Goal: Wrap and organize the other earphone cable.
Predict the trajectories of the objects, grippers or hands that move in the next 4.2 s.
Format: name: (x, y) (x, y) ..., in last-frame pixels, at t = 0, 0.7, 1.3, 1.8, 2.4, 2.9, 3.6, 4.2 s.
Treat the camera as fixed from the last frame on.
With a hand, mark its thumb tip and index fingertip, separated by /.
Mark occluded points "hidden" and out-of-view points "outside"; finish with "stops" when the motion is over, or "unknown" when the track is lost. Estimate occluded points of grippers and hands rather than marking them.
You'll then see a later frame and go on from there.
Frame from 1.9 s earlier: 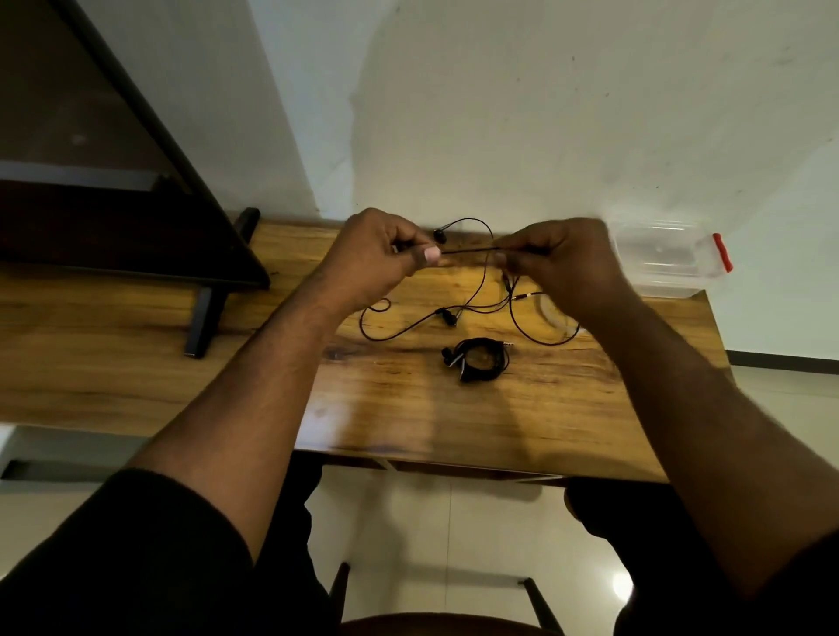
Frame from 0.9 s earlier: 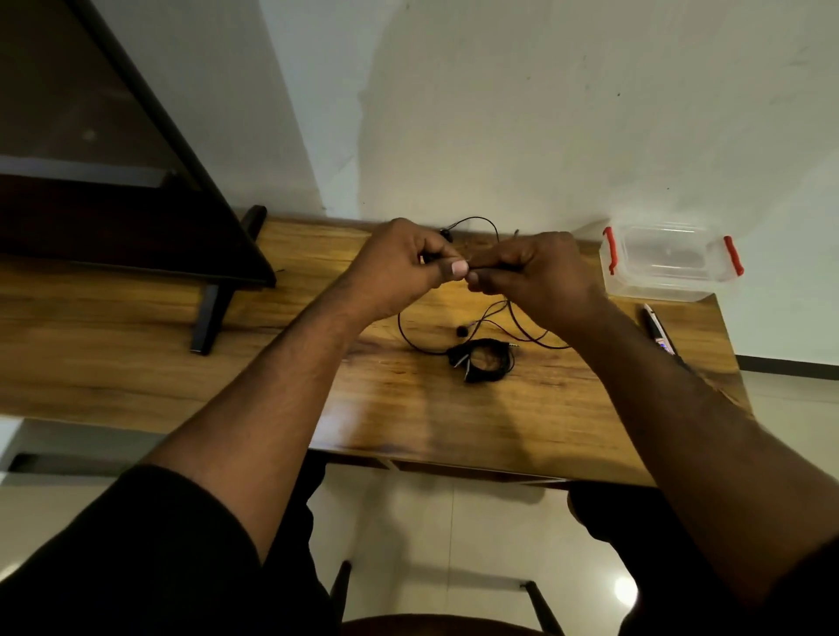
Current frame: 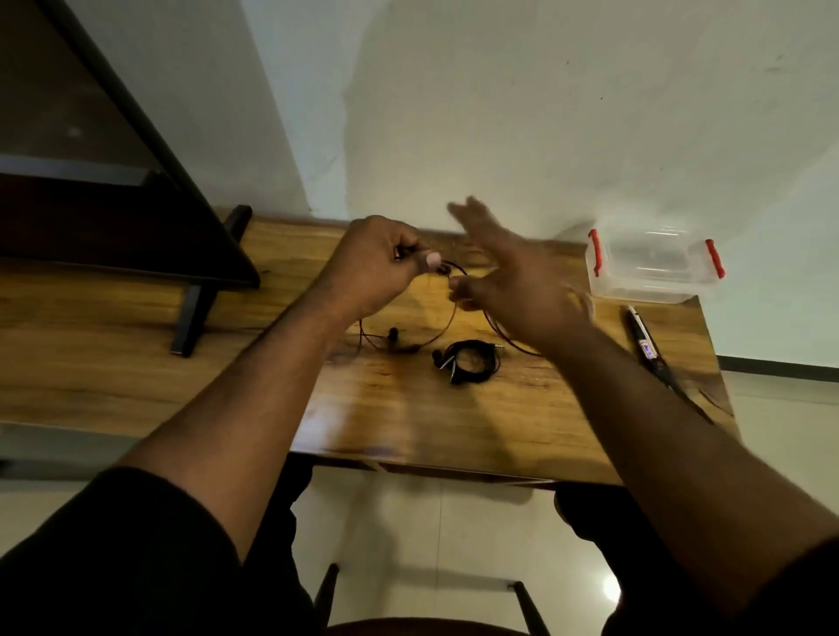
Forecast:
black wired earphones: (446, 288) (457, 247) (478, 235) (457, 311) (483, 230) (462, 244) (439, 259) (434, 250)
left hand: (437, 256)/(434, 260) (408, 233)/(404, 235) (393, 232)/(389, 239) (451, 262)/(448, 268) (385, 222)/(382, 231) (367, 241)/(364, 247) (414, 249)/(410, 251) (349, 242)/(343, 227)
right hand: (457, 284)/(450, 206) (514, 233)/(516, 211) (580, 228)/(584, 209) (444, 276)/(439, 278) (595, 221)/(587, 207) (543, 234)/(540, 222) (478, 261)/(477, 245) (542, 233)/(543, 218)

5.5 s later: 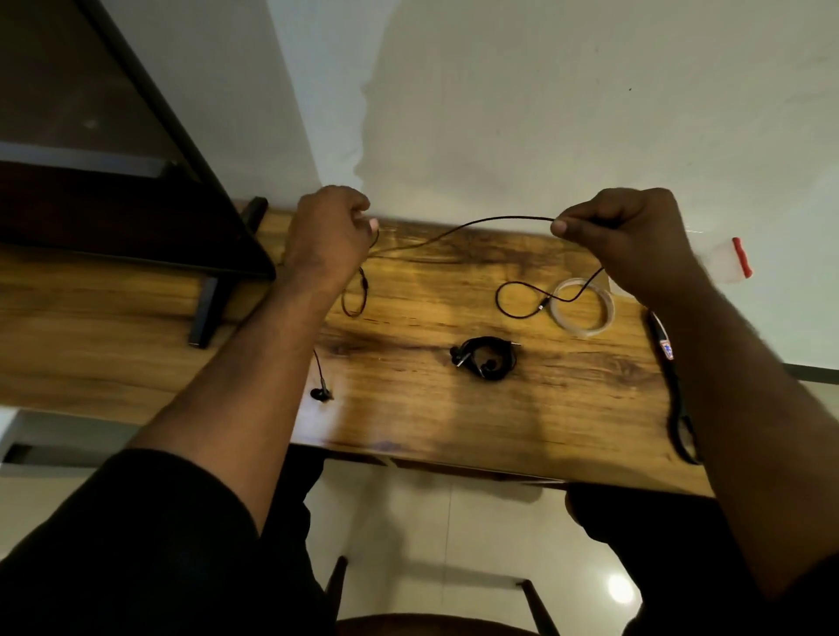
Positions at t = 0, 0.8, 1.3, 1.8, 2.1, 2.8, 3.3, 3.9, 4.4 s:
black wired earphones: (439, 239) (426, 256) (371, 259) (404, 243) (392, 248) (459, 264) (431, 267) (491, 253) (485, 264)
left hand: (374, 218)/(370, 202) (399, 198)/(402, 198) (476, 243)/(479, 201) (396, 195)/(403, 194) (356, 190)/(361, 194) (457, 270)/(456, 273) (468, 243)/(469, 249) (480, 249)/(497, 233) (493, 277)/(493, 281)
right hand: (554, 223)/(555, 213) (561, 221)/(560, 211) (523, 235)/(517, 230) (545, 228)/(540, 215) (556, 236)/(551, 225) (583, 162)/(569, 151) (521, 259)/(514, 241) (509, 230)/(485, 218) (498, 251)/(491, 231)

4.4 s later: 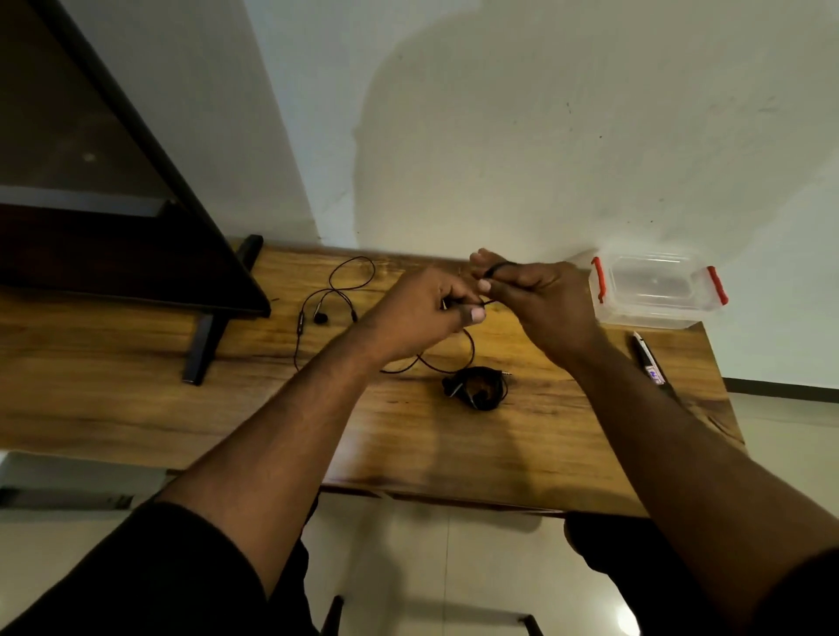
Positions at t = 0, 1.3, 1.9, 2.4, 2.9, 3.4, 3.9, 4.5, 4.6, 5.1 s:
black wired earphones: (472, 299) (477, 292) (458, 310) (480, 277) (450, 316) (501, 262) (473, 289) (492, 276) (512, 243) (476, 285)
left hand: (480, 312)/(481, 315) (461, 301)/(458, 306) (458, 271)/(464, 277) (468, 296)/(468, 302) (447, 287)/(454, 286) (467, 285)/(470, 304) (457, 302)/(450, 312) (460, 281)/(477, 278) (474, 286)/(488, 287) (463, 299)/(465, 306)
right hand: (484, 286)/(477, 268) (496, 291)/(483, 278) (455, 325)/(432, 318) (481, 286)/(476, 290) (456, 317)/(437, 317) (520, 243)/(490, 229) (475, 298)/(480, 315) (497, 256)/(465, 243) (526, 225)/(498, 202) (478, 294)/(478, 309)

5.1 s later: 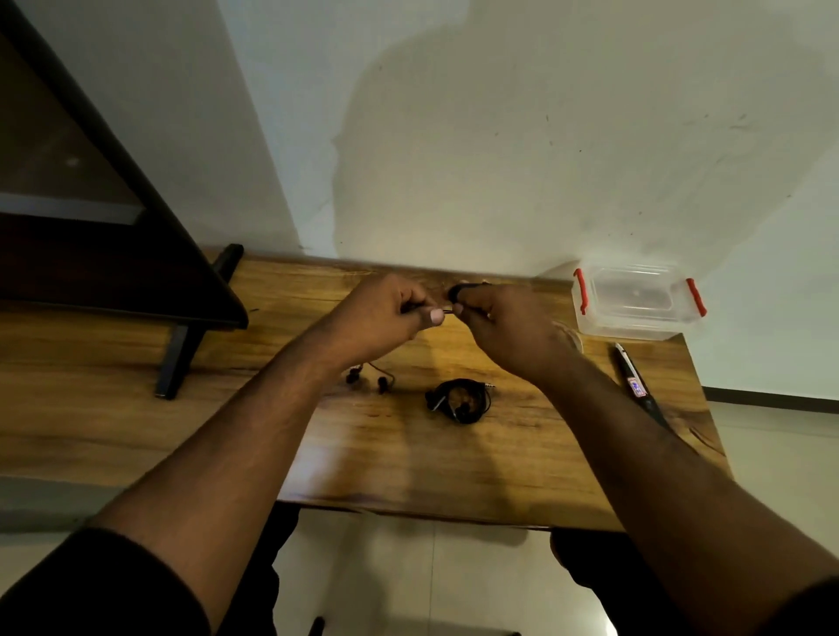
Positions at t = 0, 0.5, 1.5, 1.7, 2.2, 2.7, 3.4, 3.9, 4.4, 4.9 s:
black wired earphones: (455, 296) (464, 341) (468, 279) (453, 317) (450, 339) (455, 319) (452, 340) (449, 331) (453, 335) (443, 333)
left hand: (442, 310)/(444, 318) (446, 310)/(458, 292) (464, 331)/(465, 339) (449, 320)/(448, 319) (441, 318)/(447, 306) (441, 284)/(450, 298) (433, 296)/(438, 314) (429, 284)/(428, 297) (441, 290)/(430, 292) (435, 302)/(441, 318)
right hand: (458, 306)/(458, 321) (461, 332)/(441, 343) (462, 288)/(456, 302) (455, 319)/(454, 338) (441, 332)/(439, 355) (455, 285)/(451, 296) (437, 303)/(429, 318) (442, 302)/(436, 288) (449, 315)/(436, 295) (455, 312)/(441, 297)

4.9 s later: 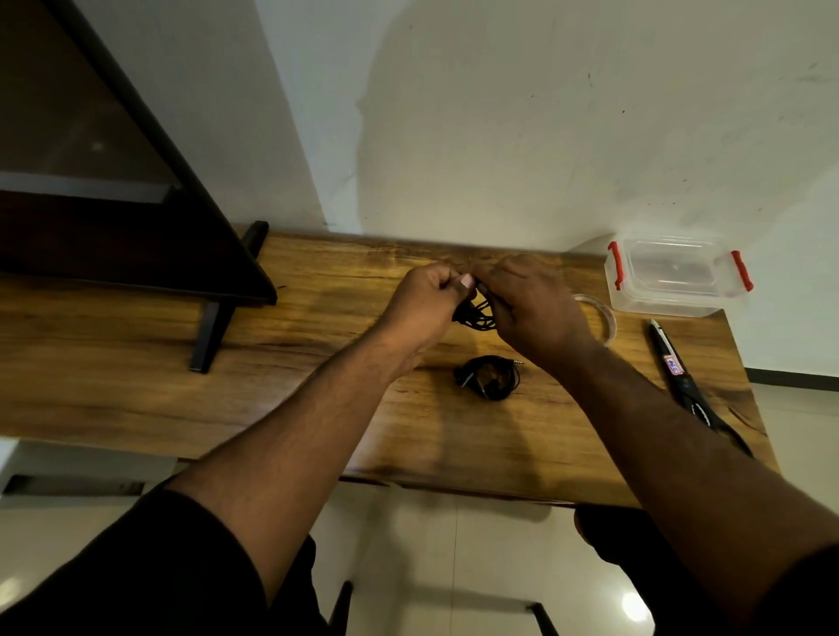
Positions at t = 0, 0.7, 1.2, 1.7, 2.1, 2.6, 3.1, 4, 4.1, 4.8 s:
black wired earphones: (476, 308) (478, 322) (471, 315) (460, 294) (468, 295) (472, 276) (475, 281) (436, 312) (439, 317) (438, 306)
left hand: (468, 276)/(474, 293) (469, 297)/(474, 275) (461, 288)/(455, 264) (452, 273)/(471, 253) (474, 284)/(480, 269) (459, 267)/(472, 244) (478, 277)/(486, 265) (421, 304)/(422, 297) (420, 310)/(423, 307) (429, 300)/(424, 304)
right hand: (488, 287)/(473, 271) (475, 291)/(461, 293) (475, 289)/(461, 296) (471, 283)/(460, 257) (486, 279)/(468, 252) (480, 280)/(471, 245) (502, 272)/(496, 237) (456, 309)/(446, 308) (451, 320)/(446, 307) (432, 327)/(436, 282)

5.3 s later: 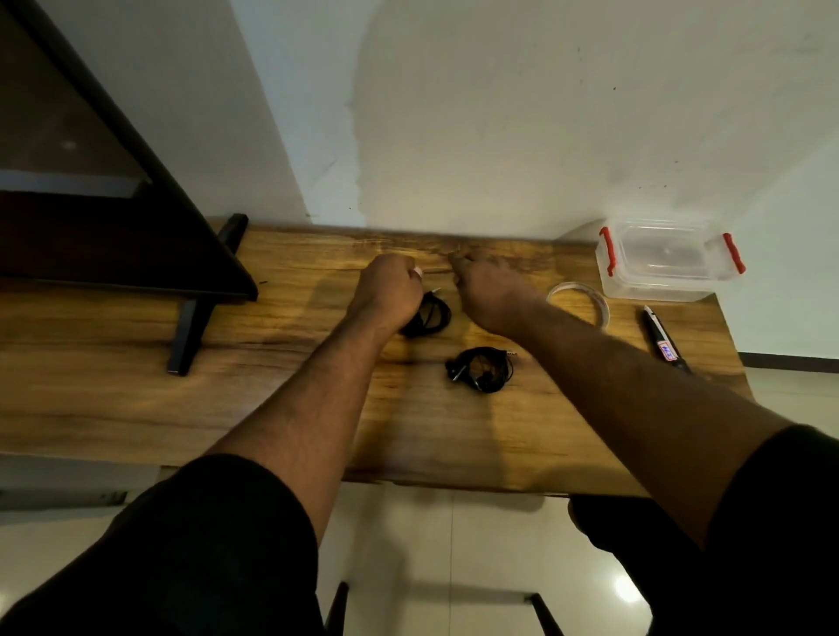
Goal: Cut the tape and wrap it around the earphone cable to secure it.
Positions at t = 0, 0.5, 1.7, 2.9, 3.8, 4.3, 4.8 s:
roll of clear tape: (578, 307) (578, 307) (526, 365) (548, 300) (549, 319) stops
black scissors: (663, 344) (663, 344) (663, 344) (663, 344) (663, 344) (806, 461) (823, 469)
left hand: (415, 264)/(416, 269) (529, 284)/(527, 279) (476, 309)/(494, 318) (421, 247)/(405, 244) (459, 296)/(451, 294) (453, 295)/(452, 296) (471, 297)/(472, 296)
right hand: (464, 281)/(453, 256) (626, 298)/(630, 277) (539, 327)/(529, 311) (576, 322)/(567, 322) (692, 372)/(697, 379) (697, 420)/(718, 406) (677, 421)/(710, 410)

